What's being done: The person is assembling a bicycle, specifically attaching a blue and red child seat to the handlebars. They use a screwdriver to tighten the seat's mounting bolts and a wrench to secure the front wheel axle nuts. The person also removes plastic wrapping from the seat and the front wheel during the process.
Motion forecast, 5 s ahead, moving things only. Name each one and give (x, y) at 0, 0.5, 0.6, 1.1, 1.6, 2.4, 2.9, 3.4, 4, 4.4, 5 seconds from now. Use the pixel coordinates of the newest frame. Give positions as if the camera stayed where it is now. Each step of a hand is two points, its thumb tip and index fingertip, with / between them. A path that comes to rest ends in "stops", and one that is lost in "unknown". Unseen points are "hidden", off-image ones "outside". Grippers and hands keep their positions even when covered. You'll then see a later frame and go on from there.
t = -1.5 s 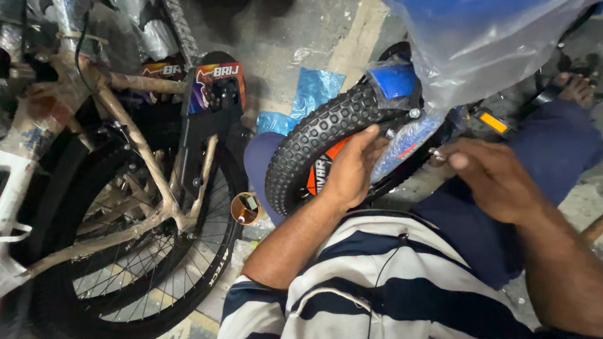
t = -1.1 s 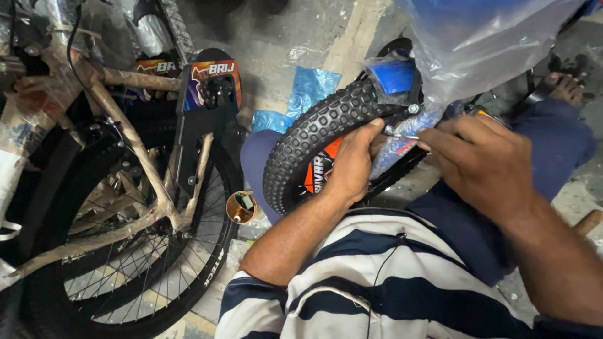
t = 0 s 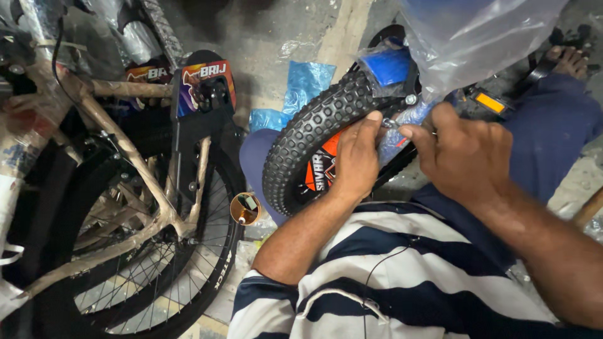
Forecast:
small blue child's bicycle with blue and red basket: (403, 87) (404, 87) (402, 89) (399, 86) (427, 68) (449, 89) (434, 73) (420, 68) (399, 69) (388, 63) (383, 65)
small silver wrench: (398, 126) (412, 133) (441, 143) hidden hidden hidden hidden hidden hidden hidden hidden
left hand: (373, 117)/(387, 131) (361, 125)/(387, 123) (358, 130)/(385, 126) (334, 147)/(301, 105) (280, 209)/(262, 195) (366, 194)/(332, 156) (371, 177)/(341, 140) (379, 133)/(361, 103) (400, 99)/(398, 85) (403, 94)/(402, 84) (398, 90)/(398, 81)
right hand: (403, 127)/(437, 135) (412, 139)/(441, 139) (415, 133)/(443, 139) (391, 129)/(391, 121) (426, 109)/(420, 112) (452, 119)/(437, 136) (433, 118)/(427, 133) (422, 104)/(419, 109) (417, 135)/(415, 137) (415, 119)/(420, 113) (408, 124)/(415, 125)

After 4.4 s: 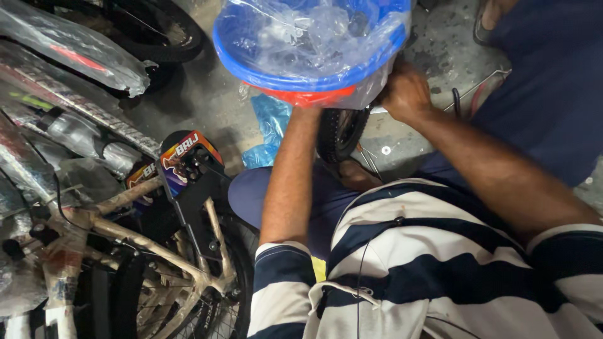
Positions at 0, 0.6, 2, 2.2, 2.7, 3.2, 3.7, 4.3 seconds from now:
small blue child's bicycle with blue and red basket: (318, 55) (317, 58) (314, 58) (313, 51) (421, 46) (425, 22) (326, 44) outside
small silver wrench: hidden hidden hidden hidden (376, 152) (375, 162) (362, 174) (459, 48)
left hand: (351, 71)/(346, 61) (344, 71)/(340, 62) (353, 103)/(362, 100) (350, 136)/(341, 127) (326, 120)/(326, 120) outside (112, 15)/(179, 6) outside
right hand: (378, 88)/(380, 79) (376, 94)/(385, 89) (368, 100)/(365, 101) (369, 106)/(376, 102) (361, 166)/(386, 135) (367, 172)/(380, 141) (358, 184)/(365, 154) (452, 65)/(478, 13)

